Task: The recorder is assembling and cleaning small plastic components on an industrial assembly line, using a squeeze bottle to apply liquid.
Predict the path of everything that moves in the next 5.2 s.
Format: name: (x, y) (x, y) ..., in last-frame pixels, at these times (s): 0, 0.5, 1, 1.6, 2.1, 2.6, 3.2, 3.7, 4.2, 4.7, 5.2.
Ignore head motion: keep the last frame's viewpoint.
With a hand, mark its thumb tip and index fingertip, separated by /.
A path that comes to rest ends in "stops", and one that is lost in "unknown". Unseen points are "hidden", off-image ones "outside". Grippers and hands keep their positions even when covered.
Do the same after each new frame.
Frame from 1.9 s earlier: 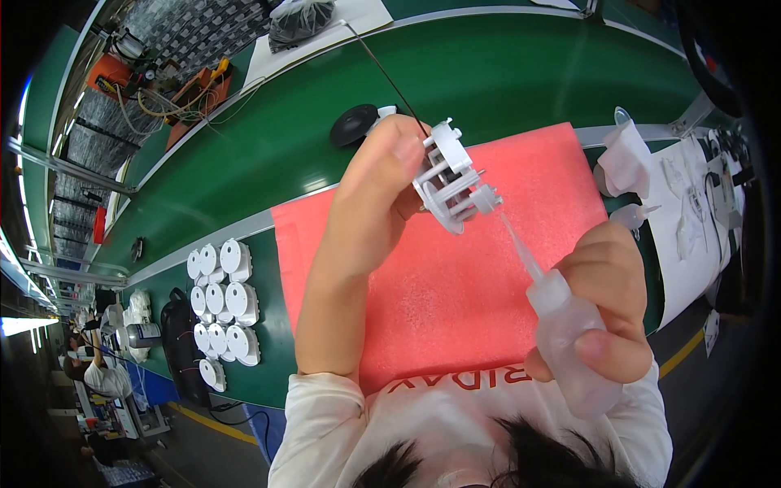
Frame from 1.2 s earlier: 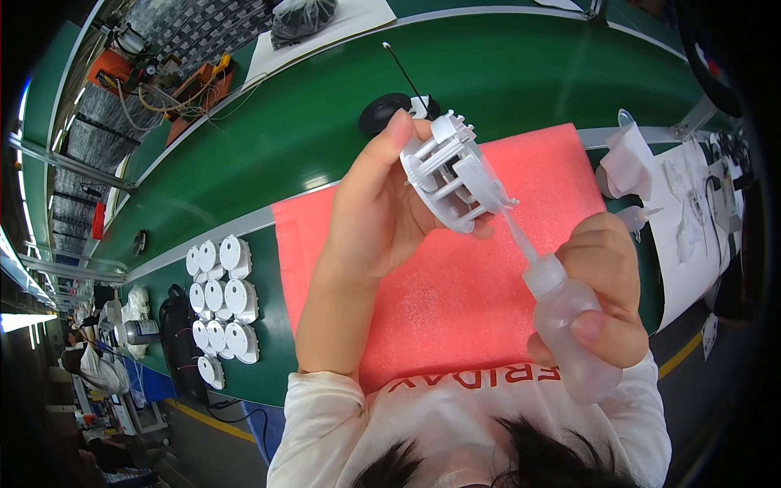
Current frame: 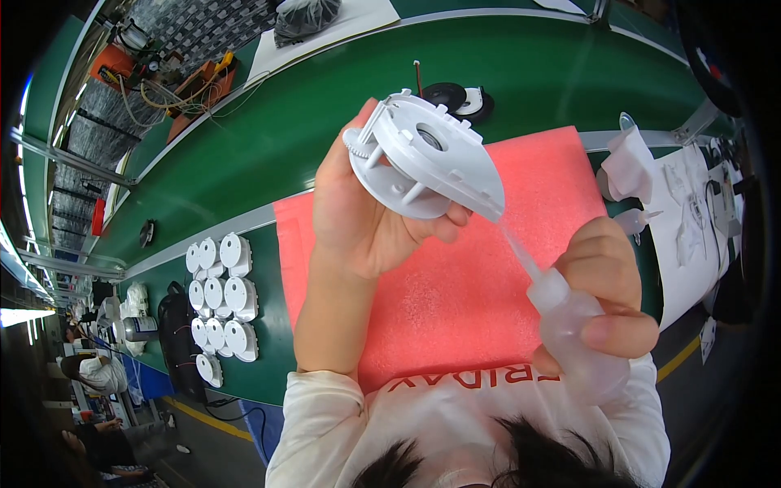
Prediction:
white plastic gear assembly with wire: (422, 157) (357, 126) (346, 130) (375, 117) (488, 97) stops
translucent squeeze bottle: (577, 338) (546, 189) (469, 179) (481, 184) (481, 180) (482, 181) (481, 181) (481, 180) (482, 182) (482, 182) (466, 191)
left hand: (348, 113)/(441, 105) (377, 124)/(356, 120) (358, 144)/(335, 116) (352, 129)/(328, 117) (350, 129)/(328, 119) (350, 129)/(330, 120) (349, 130)/(335, 122) (350, 129)/(338, 123) (351, 131)/(342, 125) (349, 130)/(341, 123) (337, 138)/(332, 132)
right hand: (518, 360)/(590, 330) (503, 213)/(523, 147) (464, 197)/(461, 127) (475, 202)/(456, 154) (477, 199)/(464, 169) (479, 199)/(464, 169) (479, 201)/(464, 170) (478, 201)/(463, 171) (479, 201)/(464, 172) (471, 204)/(463, 173) (460, 214)/(448, 184)

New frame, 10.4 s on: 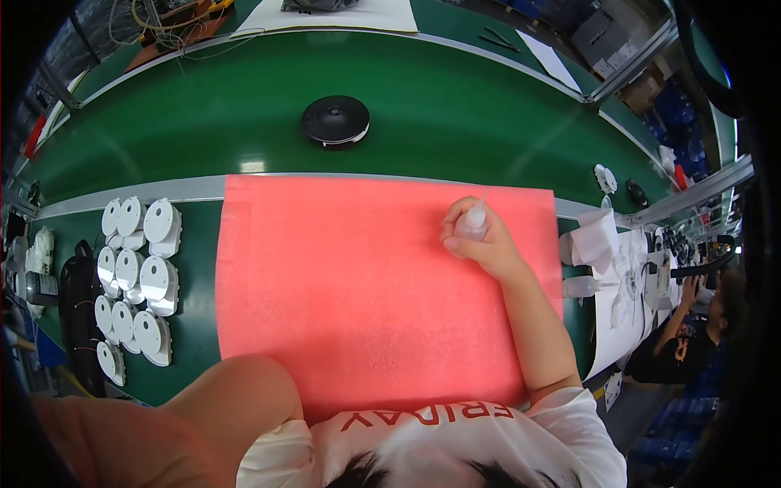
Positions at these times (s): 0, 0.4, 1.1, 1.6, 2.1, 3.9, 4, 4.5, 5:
translucent squeeze bottle: (471, 226) (471, 226) (461, 227) (458, 220) (445, 217) (476, 221) stops
right hand: (446, 245)/(452, 219) (445, 247)/(450, 220) (440, 245)/(443, 224) (437, 239)/(441, 215) (432, 240)/(430, 212) (452, 243)/(458, 220) stops

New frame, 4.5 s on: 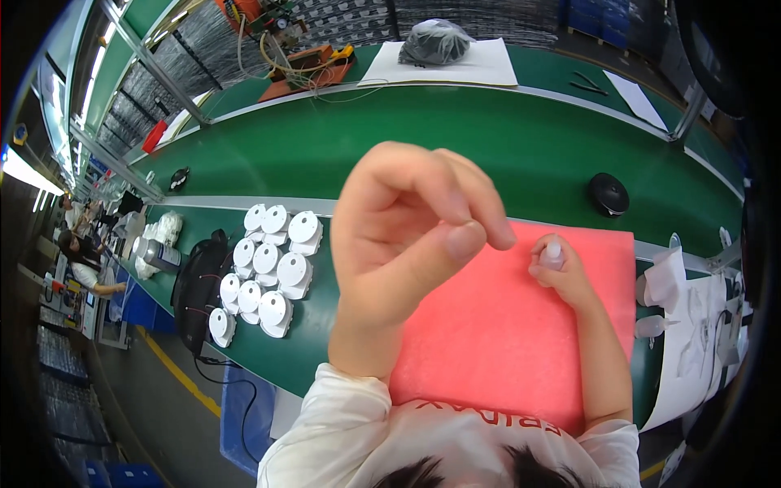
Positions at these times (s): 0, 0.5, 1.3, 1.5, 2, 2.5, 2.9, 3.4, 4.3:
left hand: (475, 238)/(450, 208) (453, 309)/(449, 272) (478, 286)/(447, 269) (478, 287)/(443, 260) (487, 302)/(433, 257) (454, 367)/(382, 300) (387, 478)/(363, 402) outside/(348, 455) (311, 108)/(326, 155)

